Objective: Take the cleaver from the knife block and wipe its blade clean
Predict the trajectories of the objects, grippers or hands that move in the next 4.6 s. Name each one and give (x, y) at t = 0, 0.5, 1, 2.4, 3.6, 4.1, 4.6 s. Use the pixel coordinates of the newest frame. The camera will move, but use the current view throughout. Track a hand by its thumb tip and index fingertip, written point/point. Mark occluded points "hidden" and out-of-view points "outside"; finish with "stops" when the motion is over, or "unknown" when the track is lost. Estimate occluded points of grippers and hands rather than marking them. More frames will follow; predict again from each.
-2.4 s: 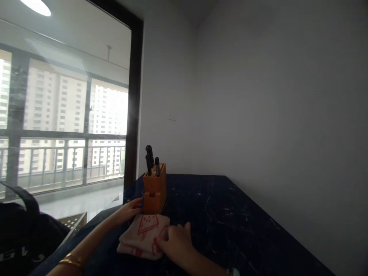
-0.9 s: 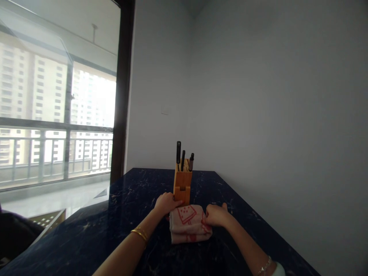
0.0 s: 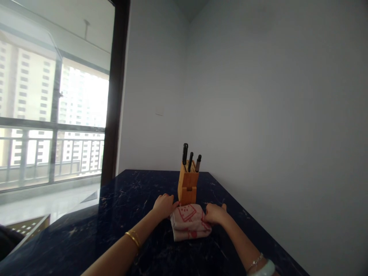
steel cleaver with black handle: (185, 157) (185, 157) (185, 157) (188, 131) (134, 208) (152, 189) (147, 184)
pink towel with red pattern: (190, 222) (187, 222) (179, 225) stops
left hand: (178, 202)/(173, 202) (163, 220)/(160, 222) (163, 220)/(161, 224) (161, 215)/(162, 218) (163, 211)/(165, 211) (165, 218)/(164, 216) (160, 215)/(160, 213)
right hand: (206, 220)/(207, 222) (205, 216)/(205, 216) (197, 167)/(198, 166) (219, 98)/(219, 104) (164, 222)/(166, 214) (160, 242)/(162, 234) (163, 236)/(162, 239)

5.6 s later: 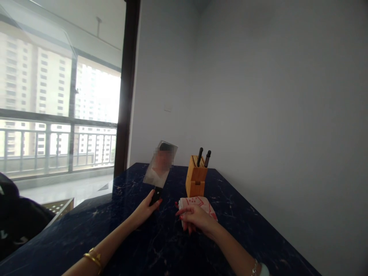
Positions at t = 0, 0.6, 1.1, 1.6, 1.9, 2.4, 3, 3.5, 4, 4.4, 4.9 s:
steel cleaver with black handle: (159, 171) (162, 173) (163, 173) (166, 176) (173, 185) (179, 197) (179, 201) (179, 205) (178, 209) stops
pink towel with red pattern: (198, 207) (198, 207) (198, 207) (198, 207) (198, 207) (196, 213) (204, 224) (219, 224) (203, 207) (198, 207) (199, 212)
left hand: (162, 200)/(161, 192) (162, 202)/(162, 191) (161, 201)/(160, 191) (161, 200)/(158, 198) (159, 205)/(155, 204) (162, 210)/(156, 207) (163, 213)/(156, 210) (164, 217)/(156, 214) (171, 222)/(161, 217) stops
right hand: (180, 217)/(176, 217) (182, 214)/(178, 215) (188, 207)/(183, 208) (194, 203)/(189, 200) (193, 204)/(191, 204) (185, 216)/(188, 212) (196, 213)/(204, 209) (215, 195)/(215, 192) (187, 202)/(184, 198) (180, 213)/(177, 205) (186, 212)/(181, 200)

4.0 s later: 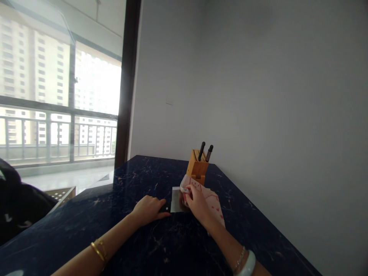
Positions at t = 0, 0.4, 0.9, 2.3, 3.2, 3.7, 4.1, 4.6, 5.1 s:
steel cleaver with black handle: (178, 201) (176, 201) (176, 202) (179, 203) (180, 202) (180, 202) (180, 200) (179, 199) (184, 193)
pink towel with red pattern: (206, 201) (202, 201) (202, 205) (206, 204) (209, 204) (212, 206) (210, 208) (213, 210) (211, 213)
left hand: (170, 213)/(161, 208) (170, 213)/(161, 208) (170, 213)/(160, 209) (173, 213)/(165, 207) (172, 214)/(165, 208) (174, 214)/(165, 208) (174, 211)/(164, 208) (170, 205)/(163, 208) (168, 203)/(162, 207)
right hand: (187, 195)/(184, 191) (180, 205)/(177, 198) (186, 204)/(181, 193) (183, 197)/(177, 193) (188, 194)/(182, 190) (189, 196)/(183, 189) (187, 200)/(180, 195) (186, 203)/(180, 197) (181, 207)/(175, 204)

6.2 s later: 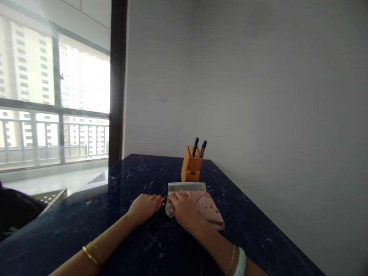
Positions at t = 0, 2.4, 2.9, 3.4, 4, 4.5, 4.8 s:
steel cleaver with black handle: (180, 189) (182, 194) (181, 194) (181, 194) (183, 189) (180, 207) (180, 205)
pink towel with red pattern: (202, 206) (210, 214) hidden hidden (202, 208) (199, 218) (197, 219)
left hand: (163, 200)/(158, 204) (166, 199)/(160, 204) (165, 199)/(159, 204) (165, 199)/(159, 204) (165, 200)/(160, 206) (169, 203)/(163, 209) (167, 203)/(163, 208)
right hand: (175, 204)/(168, 198) (206, 186)/(203, 182) unknown

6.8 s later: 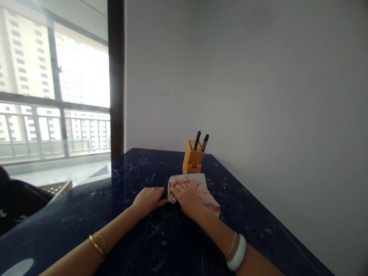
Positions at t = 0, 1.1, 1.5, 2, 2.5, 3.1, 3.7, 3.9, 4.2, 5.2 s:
steel cleaver with black handle: (182, 179) (182, 181) (182, 180) (177, 189) (177, 187) (176, 188) (176, 189) stops
pink towel with red pattern: (199, 193) (204, 197) (203, 197) (208, 196) (209, 196) (211, 196) (211, 196) (210, 196) (206, 197) (206, 199)
left hand: (169, 199)/(162, 196) (170, 201)/(162, 198) (170, 201)/(163, 197) (168, 201)/(162, 196) (163, 199)/(158, 194) (161, 199)/(156, 194) (163, 200)/(158, 194) (165, 199)/(160, 193) (167, 200)/(161, 194) (171, 203)/(164, 198)
right hand: (177, 193)/(171, 191) (182, 195)/(177, 186) (183, 194)/(175, 189) (188, 190)/(183, 184) unknown

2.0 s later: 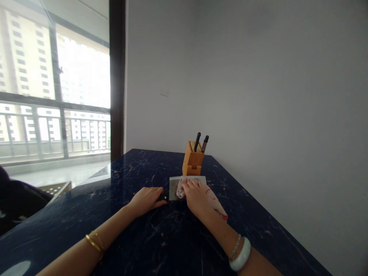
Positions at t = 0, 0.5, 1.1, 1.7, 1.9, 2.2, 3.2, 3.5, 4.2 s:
steel cleaver with black handle: (176, 189) (177, 188) (175, 189) (176, 189) (175, 189) (175, 186) (177, 187) (177, 189) (181, 197)
pink towel with red pattern: (207, 196) (209, 196) (211, 196) (210, 197) (209, 197) (205, 197) (205, 200) (207, 200) (201, 207)
left hand: (167, 201)/(161, 196) (163, 200)/(157, 195) (160, 199)/(155, 195) (162, 200)/(157, 195) (164, 200)/(159, 194) (166, 201)/(160, 195) (170, 203)/(163, 198) (170, 203)/(163, 197) (175, 206)/(169, 199)

